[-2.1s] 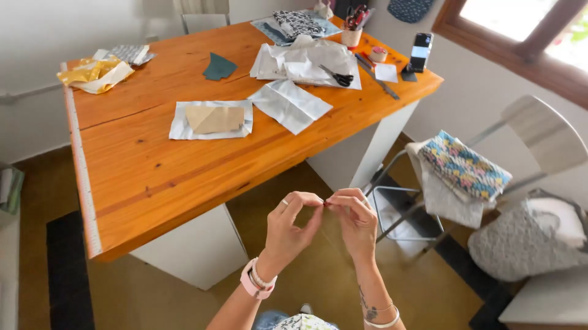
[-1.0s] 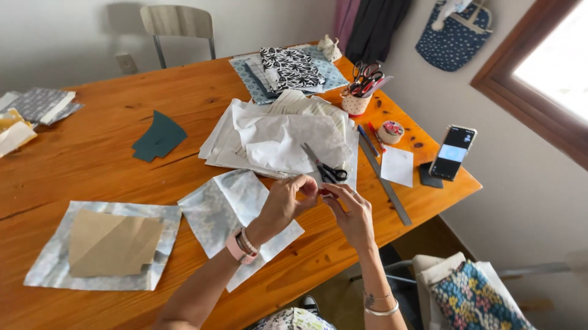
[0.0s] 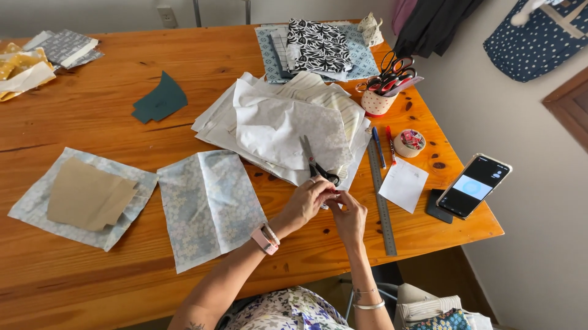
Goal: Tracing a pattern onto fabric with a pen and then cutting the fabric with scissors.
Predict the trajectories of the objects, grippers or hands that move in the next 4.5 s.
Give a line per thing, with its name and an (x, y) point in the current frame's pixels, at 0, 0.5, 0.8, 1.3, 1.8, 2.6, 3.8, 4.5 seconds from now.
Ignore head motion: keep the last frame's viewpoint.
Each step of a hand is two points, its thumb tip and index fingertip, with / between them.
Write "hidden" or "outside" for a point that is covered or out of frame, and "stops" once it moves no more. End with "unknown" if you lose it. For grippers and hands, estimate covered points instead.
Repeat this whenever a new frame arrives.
thin blue pen: hidden hidden hidden (331, 206) (334, 188) (327, 158) (212, 185) (122, 190)
red and clear pen packet: (331, 194) (331, 195) (332, 199) (323, 206) (323, 194) (281, 189) stops
left hand: (335, 195)/(336, 191) (331, 198)/(330, 195) (326, 197)/(329, 198) (322, 200)/(322, 209) (339, 184)/(340, 182) (297, 136)/(300, 136) (194, 211)/(195, 209) (114, 218)/(121, 199)
right hand: (327, 200)/(330, 197) (320, 201)/(327, 201) (330, 204)/(336, 211) (321, 206)/(326, 212) (320, 198)/(327, 198) (327, 176)/(339, 152) (204, 192)/(201, 201) (108, 191)/(108, 190)

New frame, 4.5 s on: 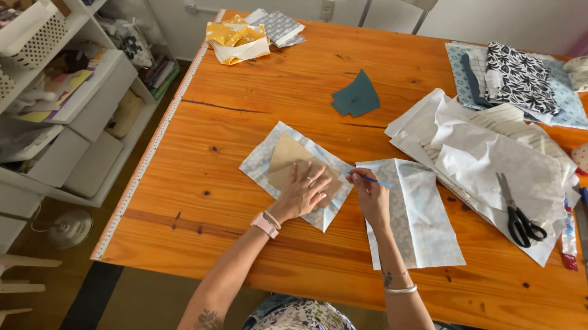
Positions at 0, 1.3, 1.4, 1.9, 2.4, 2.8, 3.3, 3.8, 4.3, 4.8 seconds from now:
thin blue pen: (367, 178) (336, 186) (337, 185) (341, 178) (344, 181) (346, 178) (353, 172) stops
left hand: (324, 195)/(330, 179) (316, 187)/(308, 159) (317, 187)/(309, 159) (316, 188)/(313, 166) (316, 187)/(321, 176) (317, 188)/(322, 176) (324, 204)/(323, 178) (325, 202)/(332, 186) (326, 204)/(332, 186) (332, 201)/(337, 183)
right hand: (356, 175)/(352, 173) (324, 178)/(328, 178) (323, 178)/(328, 178) (328, 177)/(332, 174) (333, 177)/(331, 175) (334, 176)/(335, 172) (344, 165)/(341, 162) (353, 174)/(348, 177) (347, 177)/(343, 181) (349, 173)/(346, 177)

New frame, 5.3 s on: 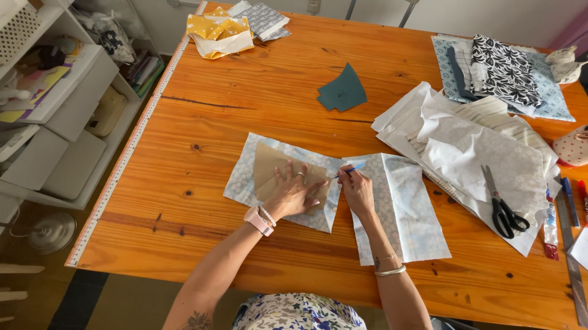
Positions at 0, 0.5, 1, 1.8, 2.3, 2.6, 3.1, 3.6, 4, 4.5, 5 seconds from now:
brown paper pattern: (288, 176) (287, 180) (287, 180) (288, 181) (288, 181) (285, 180) (295, 190) stops
pale blue floral fabric piece: (284, 182) (285, 185) (282, 184) (282, 184) (284, 185) (284, 187) (285, 196) (286, 200) stops
creased pale blue floral fabric piece: (395, 208) (395, 208) (395, 208) (395, 208) (395, 208) (395, 208) (395, 208) (407, 200) (398, 207) stops
thin blue pen: (345, 172) (343, 171) (345, 177) (345, 196) (347, 197) (346, 204) (342, 193) (385, 178) (344, 172) (347, 174) (349, 176)
left hand: (319, 205)/(321, 187) (327, 204)/(328, 179) (328, 199)/(330, 178) (326, 198)/(330, 177) (325, 196)/(330, 176) (328, 185)/(327, 166) (313, 189)/(318, 182) (319, 198)/(329, 187) (318, 198)/(328, 187) (318, 197)/(328, 187) (316, 201)/(327, 186)
right hand: (341, 170)/(338, 175) (339, 167)/(338, 172) (336, 177)/(336, 180) (335, 198)/(332, 202) (339, 197)/(337, 202) (334, 195)/(329, 193) (333, 187)/(327, 183) (377, 174)/(366, 173) (339, 170)/(334, 173) (339, 172)/(334, 176) (340, 173)/(336, 180)

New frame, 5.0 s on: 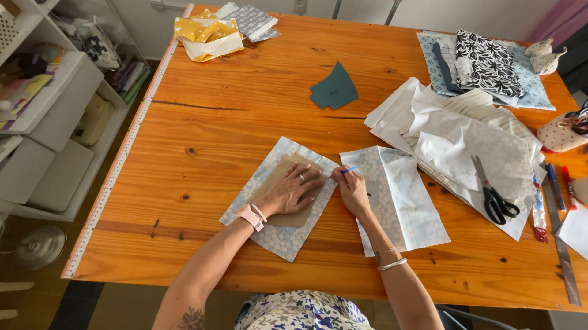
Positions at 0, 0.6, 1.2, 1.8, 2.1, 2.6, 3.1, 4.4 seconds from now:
brown paper pattern: (288, 190) (290, 190) (291, 190) (290, 190) (275, 184) (258, 182) (286, 162) (353, 193)
pale blue floral fabric piece: (282, 198) (287, 198) (287, 201) (287, 203) (269, 194) (244, 187) stops
creased pale blue floral fabric piece: (394, 200) (394, 200) (394, 200) (394, 200) (394, 200) (366, 201) (366, 202) (359, 204)
thin blue pen: (345, 171) (328, 201) (319, 219) (320, 216) (366, 201) (344, 199) (418, 189) (387, 223)
left hand: (313, 199)/(323, 183) (301, 229)/(323, 183) (299, 230)/(323, 183) (299, 233)/(323, 184) (275, 224)/(310, 186) (260, 181)/(252, 150) (297, 152)/(315, 152) (373, 203)/(368, 177)
right hand: (336, 169)/(332, 176) (315, 201)/(315, 204) (306, 220)/(307, 222) (306, 220)/(305, 223) (355, 191)/(349, 185) (336, 191)/(334, 189) (412, 179)/(404, 172) (376, 212)/(382, 215)

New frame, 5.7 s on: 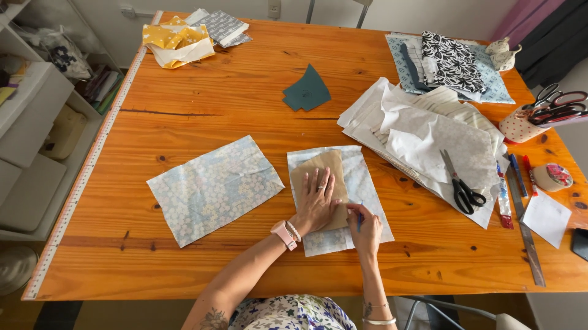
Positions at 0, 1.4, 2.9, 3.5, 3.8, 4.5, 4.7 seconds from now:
thin blue pen: (358, 220) (314, 151) (345, 145) (365, 146) (365, 146) (364, 151) (364, 160)
left hand: (340, 201)/(333, 175) (334, 194)/(332, 175) (329, 180)/(338, 171) (328, 178)/(345, 167) (335, 177)/(348, 164) (338, 171)/(347, 164) (344, 174)/(347, 167)
right hand: (350, 213)/(347, 207) (305, 154)/(306, 153) (338, 144)/(337, 145) (357, 144)/(354, 146) (359, 144)/(356, 147) (355, 149)/(355, 149) (354, 158)/(353, 160)

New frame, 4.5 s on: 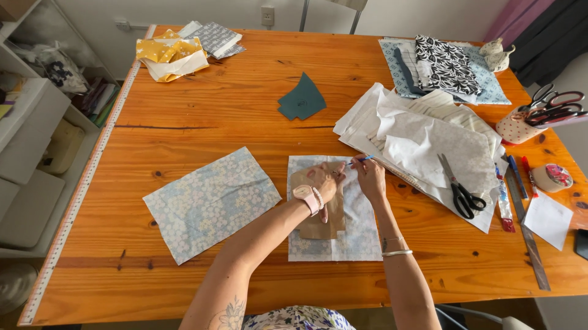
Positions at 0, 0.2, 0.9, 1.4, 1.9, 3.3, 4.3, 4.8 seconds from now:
thin blue pen: (361, 160) (361, 169) (365, 199) (369, 211) (361, 203) (366, 227) (366, 224) (371, 225)
left hand: (336, 182)/(344, 173) (341, 185)/(344, 178) (347, 181)/(347, 171) (332, 194)/(345, 176) (345, 227)/(337, 196) (342, 235)/(338, 197) (340, 223)/(340, 187) (342, 230)/(341, 186)
right hand: (352, 159)/(352, 159) (351, 168)/(350, 169) (354, 197)/(352, 198) (359, 203)/(351, 200) (358, 199)/(351, 201) (361, 224)/(353, 229) (364, 221)/(354, 224) (369, 221)/(358, 226)

